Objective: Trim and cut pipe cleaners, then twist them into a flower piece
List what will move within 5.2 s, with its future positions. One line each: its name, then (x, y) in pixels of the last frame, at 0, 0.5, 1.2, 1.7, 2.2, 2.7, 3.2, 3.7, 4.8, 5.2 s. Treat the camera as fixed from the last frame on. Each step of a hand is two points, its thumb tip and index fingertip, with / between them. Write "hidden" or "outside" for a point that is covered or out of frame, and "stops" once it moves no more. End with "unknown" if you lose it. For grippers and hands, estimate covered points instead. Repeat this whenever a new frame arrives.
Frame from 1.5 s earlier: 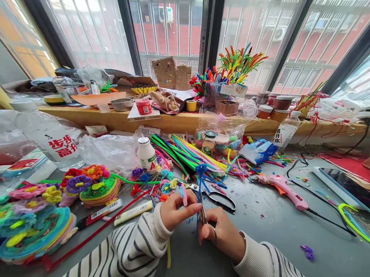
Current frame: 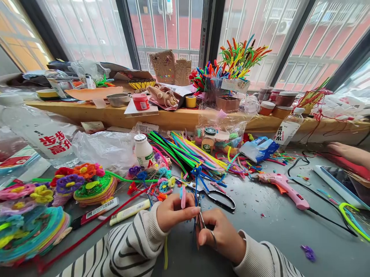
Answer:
left hand: (200, 211)/(191, 216) (200, 212)/(189, 218) (200, 210)/(191, 217) (201, 213)/(192, 218) (202, 212)/(194, 220) (203, 216)/(195, 224) (201, 210)/(195, 219) (202, 211)/(194, 219) (201, 207)/(193, 214) (202, 208)/(195, 216)
right hand: (201, 238)/(204, 246) (200, 242)/(207, 244) (201, 239)/(200, 250) (200, 232)/(196, 247) (203, 237)/(195, 245) (203, 241)/(193, 243) (201, 233)/(200, 246) (200, 240)/(199, 244) (197, 236)/(200, 247) (199, 236)/(201, 248)

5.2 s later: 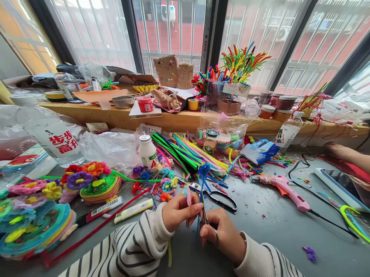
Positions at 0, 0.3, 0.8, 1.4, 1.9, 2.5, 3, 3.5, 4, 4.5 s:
left hand: (205, 206)/(197, 213) (204, 205)/(196, 213) (204, 206)/(197, 213) (203, 205)/(195, 214) (203, 204)/(193, 212) (203, 208)/(195, 216) (201, 206)/(199, 220) (201, 206)/(199, 222) (200, 203)/(199, 220) (200, 203)/(199, 218)
right hand: (203, 232)/(203, 246) (197, 230)/(205, 242) (200, 231)/(205, 243) (200, 230)/(207, 245) (200, 230)/(208, 246) (202, 229)/(206, 246) (207, 232)/(201, 252) (206, 239)/(199, 247) (197, 230)/(208, 242) (208, 230)/(199, 247)

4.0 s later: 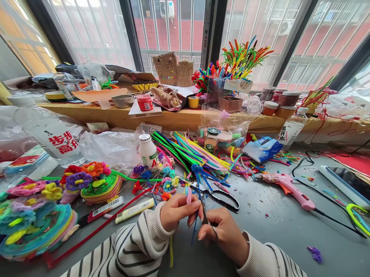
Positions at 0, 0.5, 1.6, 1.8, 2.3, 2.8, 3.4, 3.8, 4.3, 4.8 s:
left hand: (201, 203)/(201, 220) (201, 203)/(200, 218) (206, 210)/(199, 220) (206, 209)/(196, 219) (206, 208)/(198, 217) (208, 213)/(196, 220) (208, 212)/(202, 222) (205, 204)/(199, 213) stops
right hand: (199, 231)/(210, 242) (210, 231)/(201, 247) (210, 233)/(204, 247) (211, 240)/(206, 249) (205, 239)/(212, 241) (204, 235)/(210, 244) (204, 227)/(205, 241) (210, 236)/(206, 242) (201, 235)/(210, 240) (207, 234)/(208, 246)

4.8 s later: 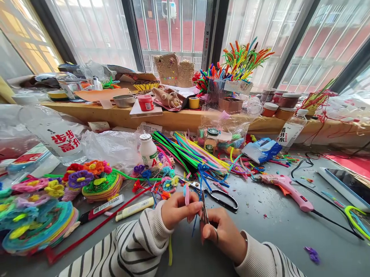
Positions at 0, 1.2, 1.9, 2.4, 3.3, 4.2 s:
small metal scissors: (205, 214) (205, 216) (205, 217) (204, 218) (207, 212) (208, 206)
left hand: (203, 205)/(198, 215) (205, 209)/(198, 215) (206, 208)/(197, 215) (206, 209)/(195, 214) (206, 216)/(197, 223) (207, 213)/(197, 220)
right hand: (205, 233)/(206, 245) (207, 231)/(202, 252) (206, 234)/(202, 252) (202, 235)/(201, 251) (209, 225)/(207, 248) (213, 215)/(202, 234)

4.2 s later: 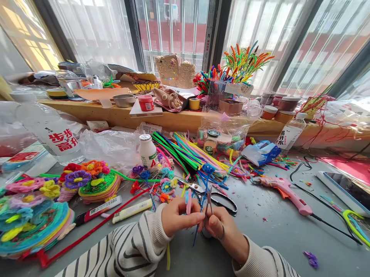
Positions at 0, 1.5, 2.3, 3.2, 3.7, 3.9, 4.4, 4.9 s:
small metal scissors: (209, 209) (205, 218) (208, 218) (206, 223) (208, 218) (207, 219) (207, 218) (213, 213)
left hand: (207, 217)/(196, 224) (203, 213)/(190, 218) (204, 219)/(198, 219) (206, 218)/(196, 217) (205, 218)/(197, 217) (206, 221)/(200, 219) (208, 225)/(200, 223) (209, 227)/(202, 226)
right hand: (214, 219)/(202, 238) (211, 244)/(206, 249) (210, 241)/(201, 246) (202, 247)/(203, 245) (211, 237)/(199, 243) (211, 239)/(199, 245) (203, 233)/(205, 245) (214, 226)/(199, 244)

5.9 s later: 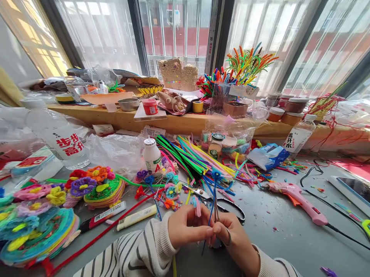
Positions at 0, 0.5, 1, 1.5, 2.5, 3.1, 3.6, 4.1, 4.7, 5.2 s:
small metal scissors: (216, 215) (213, 219) (210, 222) (211, 224) (214, 221) (217, 216) (215, 219) (211, 222) (208, 226) (209, 226)
blue pipe cleaner flower: (214, 196) (211, 198) (207, 197) (208, 196) (210, 202) (205, 196) (209, 195) (207, 194) (205, 196) (211, 197)
left hand: (217, 233)/(211, 228) (216, 221)/(207, 223) (214, 217)/(203, 220) (215, 219)/(204, 222) (216, 229)/(202, 227) (210, 213)/(204, 218) (205, 207)/(206, 216) (206, 207)/(205, 217) (211, 214)/(205, 224) (210, 215)/(203, 218)
right hand: (215, 225)/(210, 249) (212, 231)/(205, 254) (208, 237)/(203, 253) (207, 238)/(208, 256) (214, 242)/(210, 257) (213, 232)/(213, 256) (216, 232)/(211, 257) (210, 243)/(208, 257) (204, 244)/(206, 249) (209, 252)/(199, 246)

